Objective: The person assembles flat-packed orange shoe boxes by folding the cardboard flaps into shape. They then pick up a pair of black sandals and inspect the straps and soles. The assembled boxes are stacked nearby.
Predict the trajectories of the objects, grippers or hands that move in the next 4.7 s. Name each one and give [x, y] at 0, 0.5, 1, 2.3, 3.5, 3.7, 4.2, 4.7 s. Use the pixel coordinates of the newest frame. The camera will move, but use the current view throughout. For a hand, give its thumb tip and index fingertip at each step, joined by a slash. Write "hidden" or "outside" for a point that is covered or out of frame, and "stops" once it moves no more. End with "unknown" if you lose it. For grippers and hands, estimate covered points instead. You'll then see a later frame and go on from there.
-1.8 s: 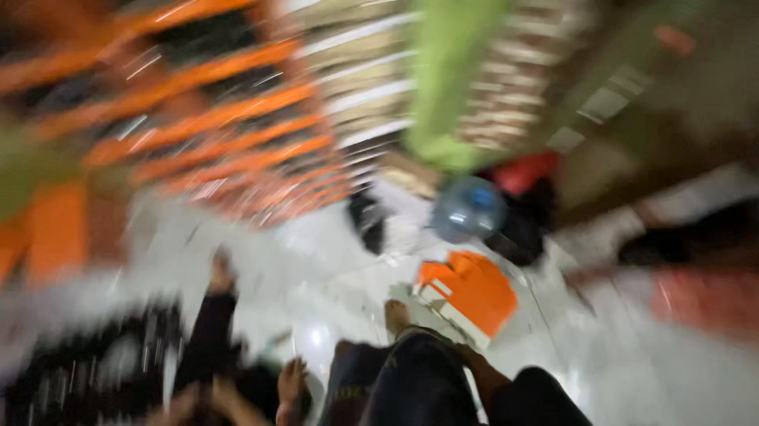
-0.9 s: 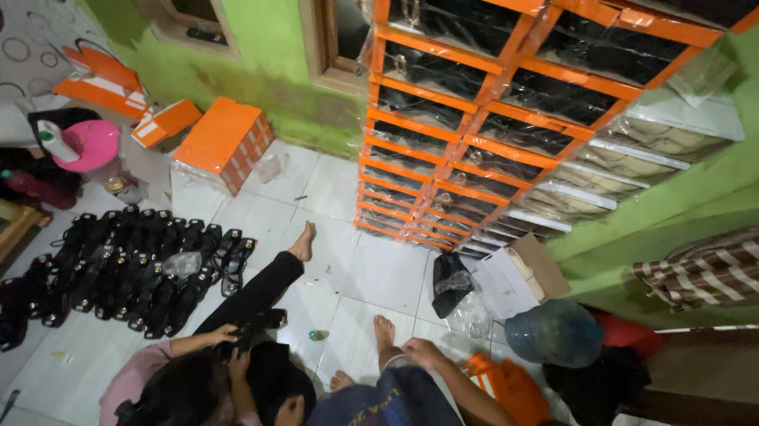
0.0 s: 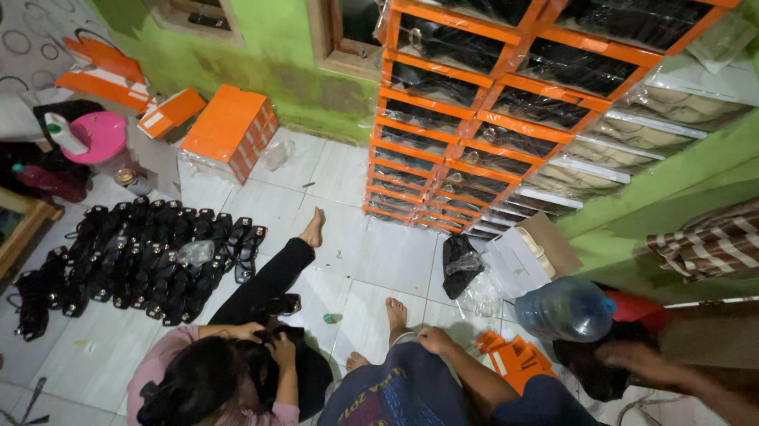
stack of flat orange shoe box blanks: [515, 361] [515, 361] [515, 361] [515, 361] [515, 361] [515, 361] [515, 361] [427, 323]
left hand: [282, 312]/[275, 307] [310, 387]/[310, 392] outside outside outside outside [354, 373]/[345, 371] [406, 321]/[376, 311]
right hand: [404, 335]/[407, 335] [363, 335]/[362, 337] [367, 364]/[361, 364] outside [371, 403]/[363, 399] [381, 393]/[377, 388] [416, 330]/[420, 324] [457, 327]/[453, 320]

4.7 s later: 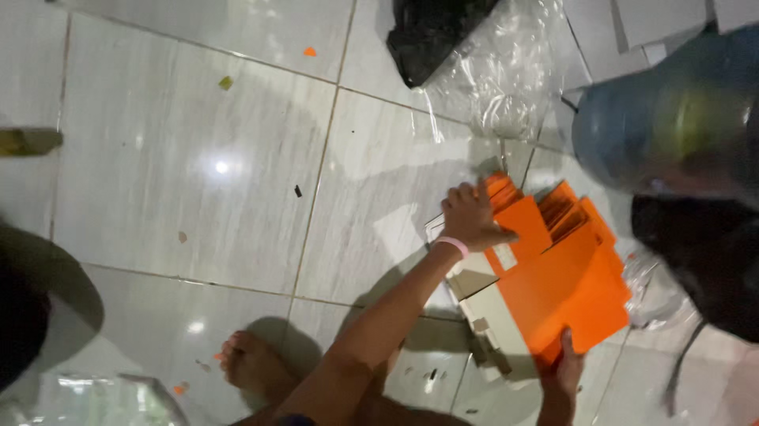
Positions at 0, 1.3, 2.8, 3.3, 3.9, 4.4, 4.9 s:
stack of flat orange shoe box blanks: [540, 278] [581, 405] [558, 377] [517, 381] [470, 390] [495, 401] [483, 361]
left hand: [511, 242]/[475, 189] [434, 303]/[435, 247] [462, 312]/[475, 287] [418, 299]/[427, 279] [399, 290]/[407, 268] [397, 319]/[411, 282] [412, 315]/[394, 289]
right hand: [565, 333]/[562, 319] [552, 367]/[570, 351] [518, 373]/[522, 361] [493, 354]/[501, 338] [469, 366]/[475, 342] [452, 380]/[458, 347] [448, 387]/[452, 347]

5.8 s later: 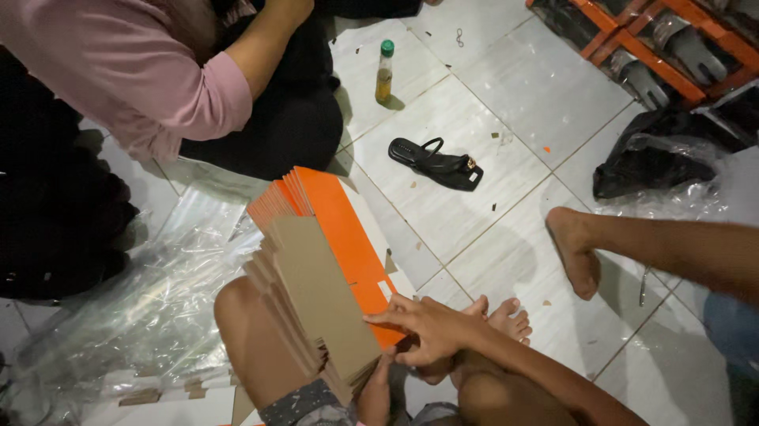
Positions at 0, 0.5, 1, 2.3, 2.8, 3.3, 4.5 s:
stack of flat orange shoe box blanks: [330, 275] [341, 287] [322, 325] [482, 264] [488, 250] [517, 234] [483, 260]
left hand: [415, 362]/[394, 338] [268, 338]/[240, 331] [293, 332]/[258, 320] [372, 254]/[371, 206] [388, 231]/[388, 198] [472, 190]/[479, 149] [411, 247]/[398, 244]
right hand: [401, 360]/[367, 318] [379, 253]/[389, 221] [377, 261]/[377, 238] [501, 302]/[503, 290] [513, 271]/[514, 272] [499, 297]/[495, 308] [532, 291]/[524, 293]

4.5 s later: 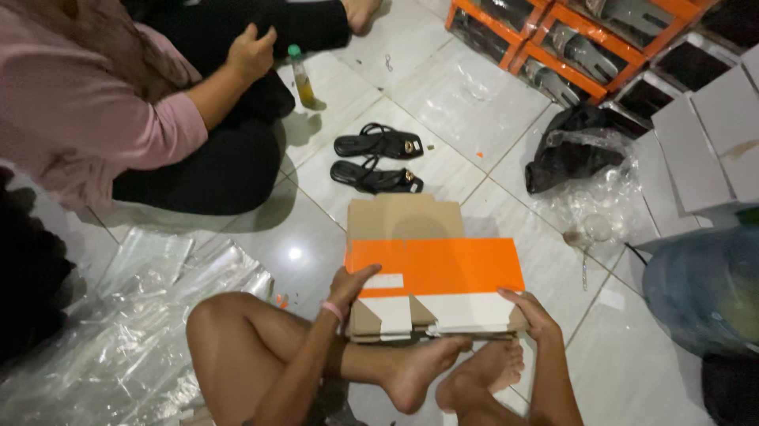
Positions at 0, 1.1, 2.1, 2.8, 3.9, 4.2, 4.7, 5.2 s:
stack of flat orange shoe box blanks: [432, 267] [608, 301] stops
orange shoe box: [432, 265] [484, 269] [512, 277] [475, 283] [484, 285] [487, 284] [485, 279] [489, 283]
left hand: [377, 266]/[365, 266] [426, 249]/[407, 224] [444, 305]/[463, 302] [424, 259]/[421, 224] [454, 270]/[462, 236] [459, 276]/[470, 245] [467, 279]/[462, 256] [471, 278]/[467, 250]
right hand: [500, 290]/[494, 293] [544, 306]/[549, 305] [483, 348]/[500, 325] [487, 316]/[504, 314] [516, 320]/[524, 298] [519, 317]/[524, 297] [522, 293]/[551, 269] [520, 293]/[553, 267]

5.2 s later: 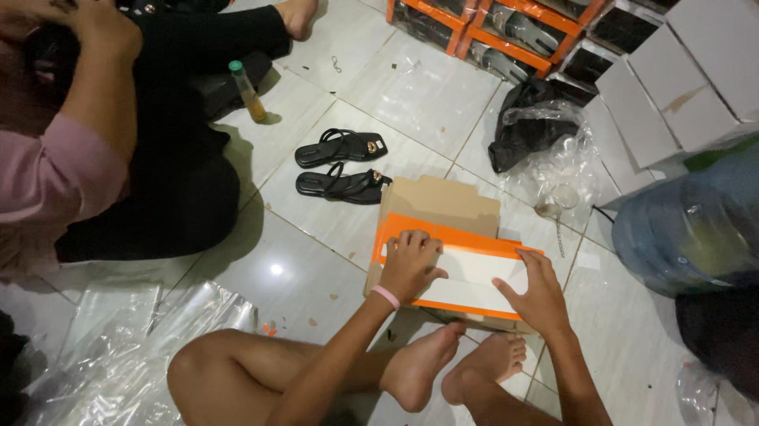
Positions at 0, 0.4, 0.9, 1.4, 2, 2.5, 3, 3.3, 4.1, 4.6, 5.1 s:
orange shoe box: [465, 278] [462, 274] [467, 300] [460, 257] [478, 256] [478, 253] [478, 256] [474, 262] [490, 269] [493, 265] [684, 336]
left hand: [446, 276]/[438, 250] [443, 273]/[437, 248] [376, 238]/[400, 240] [405, 196]/[400, 212] [433, 240]/[388, 201] [431, 242]/[388, 205] [431, 242]/[391, 201] [430, 244]/[391, 205] [422, 257]/[407, 220] [419, 270]/[421, 243] [413, 299]/[439, 298]
right hand: [496, 281]/[521, 250] [495, 280]/[517, 249] [554, 278]/[537, 277] [506, 313]/[504, 289] [512, 341]/[514, 329] [523, 334]/[531, 336] [518, 340]/[526, 341] [525, 329]/[526, 325] [568, 291]/[573, 266] [546, 310]/[562, 272] [665, 397]/[711, 396]

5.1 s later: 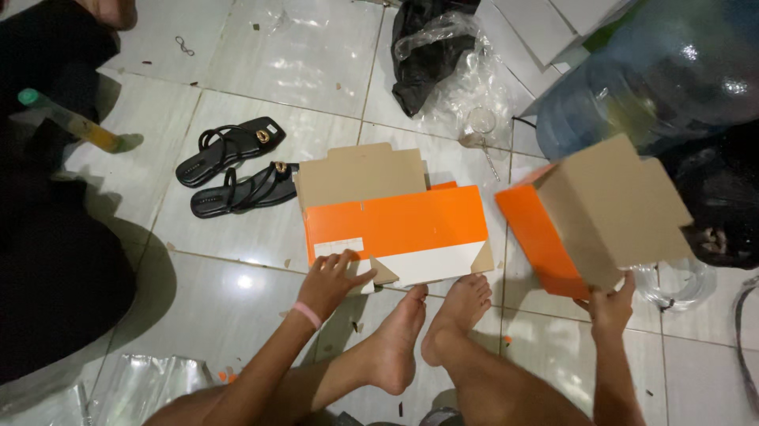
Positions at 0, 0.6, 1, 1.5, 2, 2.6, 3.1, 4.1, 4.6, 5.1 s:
orange shoe box: [591, 222] [533, 236] stops
orange shoe box: [396, 225] [419, 221] [371, 258] [372, 255] [375, 252] [378, 247] [383, 250] [642, 178] [627, 200] [588, 212]
orange shoe box: hidden hidden hidden hidden hidden hidden hidden [390, 221] [391, 216] [419, 185]
left hand: [345, 282]/[370, 271] [358, 307]/[355, 289] [322, 259]/[301, 228] [343, 257]/[343, 240] [351, 259]/[327, 219] [363, 252]/[346, 234] [271, 235]/[293, 222] [329, 276]/[356, 259] [349, 270]/[371, 263] [385, 326]/[395, 285]
right hand: [589, 279]/[624, 263] [467, 287]/[477, 267] [404, 260]/[420, 251] [417, 243]/[420, 230] [432, 261]/[425, 239] [421, 236]/[433, 194] [454, 232]/[462, 228] [584, 253]/[602, 257] [547, 255]/[572, 245] [432, 286]/[422, 277]

